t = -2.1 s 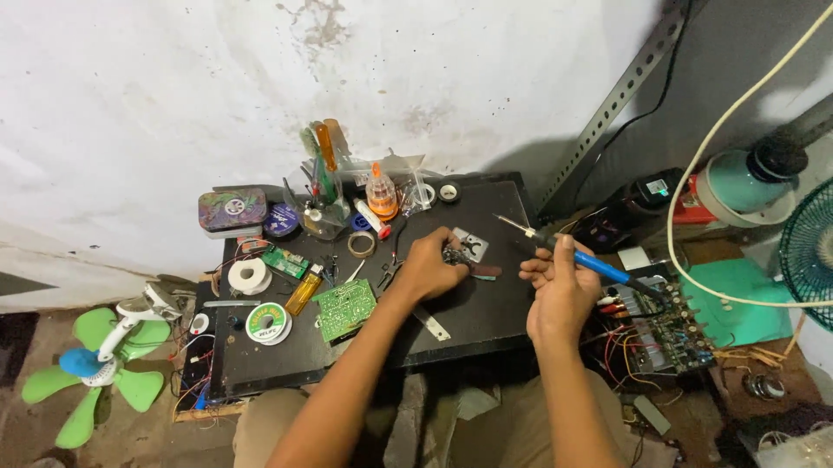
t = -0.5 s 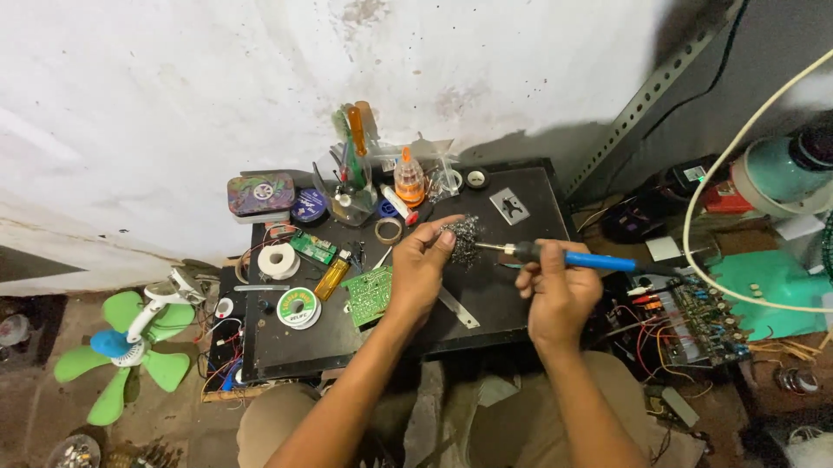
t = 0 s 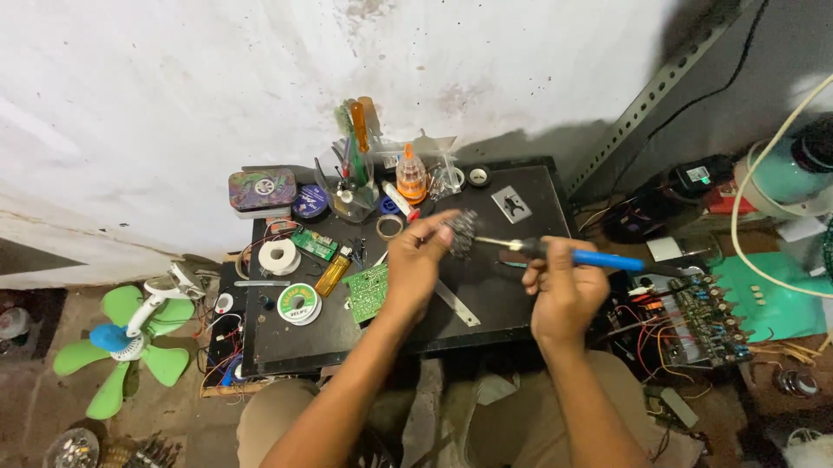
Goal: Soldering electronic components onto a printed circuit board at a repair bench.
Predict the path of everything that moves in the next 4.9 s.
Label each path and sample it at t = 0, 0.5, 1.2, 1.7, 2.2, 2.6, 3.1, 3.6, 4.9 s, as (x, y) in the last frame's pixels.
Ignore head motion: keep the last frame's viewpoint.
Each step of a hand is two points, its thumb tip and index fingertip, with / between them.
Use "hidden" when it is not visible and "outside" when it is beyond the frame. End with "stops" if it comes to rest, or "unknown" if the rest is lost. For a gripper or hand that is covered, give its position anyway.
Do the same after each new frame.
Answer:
blue-handled soldering iron: (562, 254) (568, 253) (560, 249) (576, 247) (584, 246) (597, 245) (569, 247) (520, 270) (504, 257)
ball of steel wool: (462, 233) (452, 224) (468, 232) (445, 220) (469, 222) (478, 232) (474, 247) stops
square light-green circuit board: (368, 294) (368, 294) (368, 294) (368, 294) (368, 294) (368, 294) (368, 294) (375, 296) (398, 291)
left hand: (449, 231)/(455, 213) (435, 215)/(440, 213) (456, 227)/(455, 223) (426, 215)/(429, 209) (457, 222)/(453, 208) (471, 230)/(469, 205) (371, 323)/(354, 254) (370, 330)/(357, 259) (371, 326)/(363, 261)
right hand: (561, 240)/(548, 243) (566, 240)/(552, 241) (558, 235)/(544, 237) (590, 231)/(565, 239) (589, 232)/(575, 237) (602, 231)/(584, 238) (559, 238)/(559, 218) (507, 263)/(503, 252) (495, 251)/(489, 251)

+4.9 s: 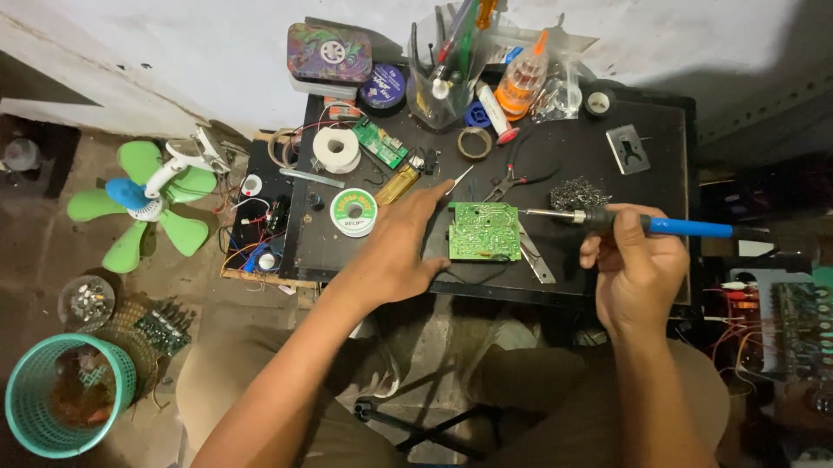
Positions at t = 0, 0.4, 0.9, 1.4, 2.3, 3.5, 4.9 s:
blue-handled soldering iron: (633, 222) (568, 213) (549, 212) (552, 217) (547, 218) (546, 221) (549, 239)
left hand: (440, 264)/(450, 184) (442, 258)/(452, 204) (443, 239)/(451, 211) (434, 236)/(442, 228) stops
right hand: (626, 213)/(610, 209) (557, 200)/(543, 209) (540, 198)/(528, 208) (543, 205)/(535, 213) (536, 206)/(529, 217) (532, 214)/(527, 217) (524, 231)/(531, 229)

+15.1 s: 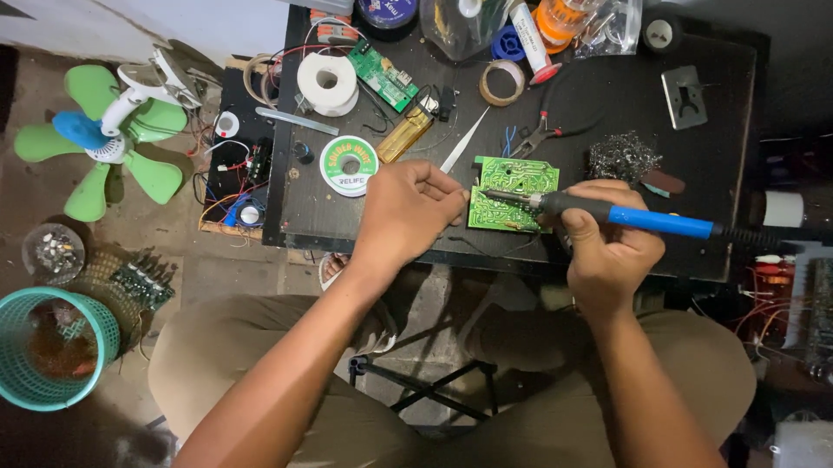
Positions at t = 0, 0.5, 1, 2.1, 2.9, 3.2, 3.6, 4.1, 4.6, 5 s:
left hand: (459, 199)/(458, 196) (459, 199)/(458, 197) (457, 198)/(458, 196) (457, 199)/(456, 197) (458, 198)/(458, 197) (459, 199)/(460, 197) (458, 200)/(459, 198) (458, 198)/(459, 197) (462, 195)/(460, 201) (444, 191)/(457, 192)
right hand: (570, 205)/(578, 196) (571, 205)/(573, 197) (580, 200)/(580, 196) (574, 198)/(577, 197) (576, 200)/(575, 195) (572, 200)/(573, 196) (568, 193)/(567, 193) (573, 194)/(570, 196) (585, 192)/(576, 191) (588, 190)/(578, 189)

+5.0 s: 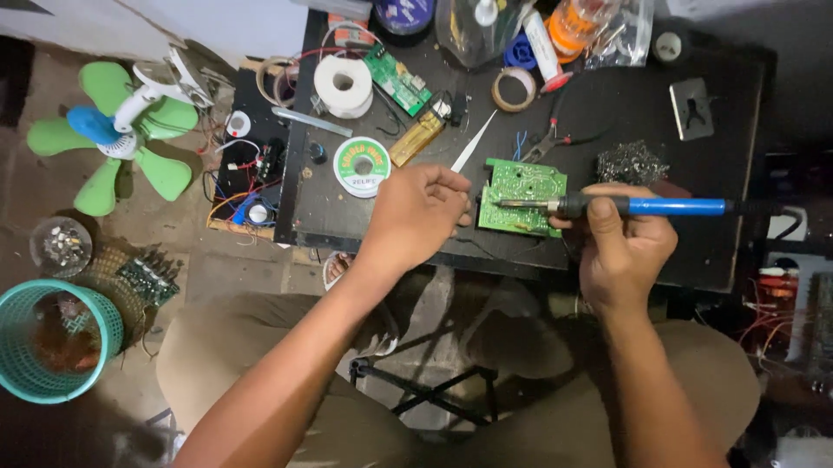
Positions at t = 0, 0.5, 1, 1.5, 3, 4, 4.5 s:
blue-handled soldering iron: (614, 205) (623, 208) (643, 206) (634, 218) (635, 224) stops
square light-green circuit board: (522, 198) (522, 198) (540, 203) (549, 207) stops
left hand: (455, 195)/(467, 196) (433, 160)/(449, 147) (485, 210)/(495, 191) (487, 200)/(487, 189) (500, 252)/(503, 208) (527, 233)/(507, 202) (527, 232)/(507, 204)
right hand: (597, 197)/(587, 196) (609, 200)/(599, 195) (644, 194)/(619, 192) (633, 199)/(608, 213) (622, 208)/(605, 217) stops

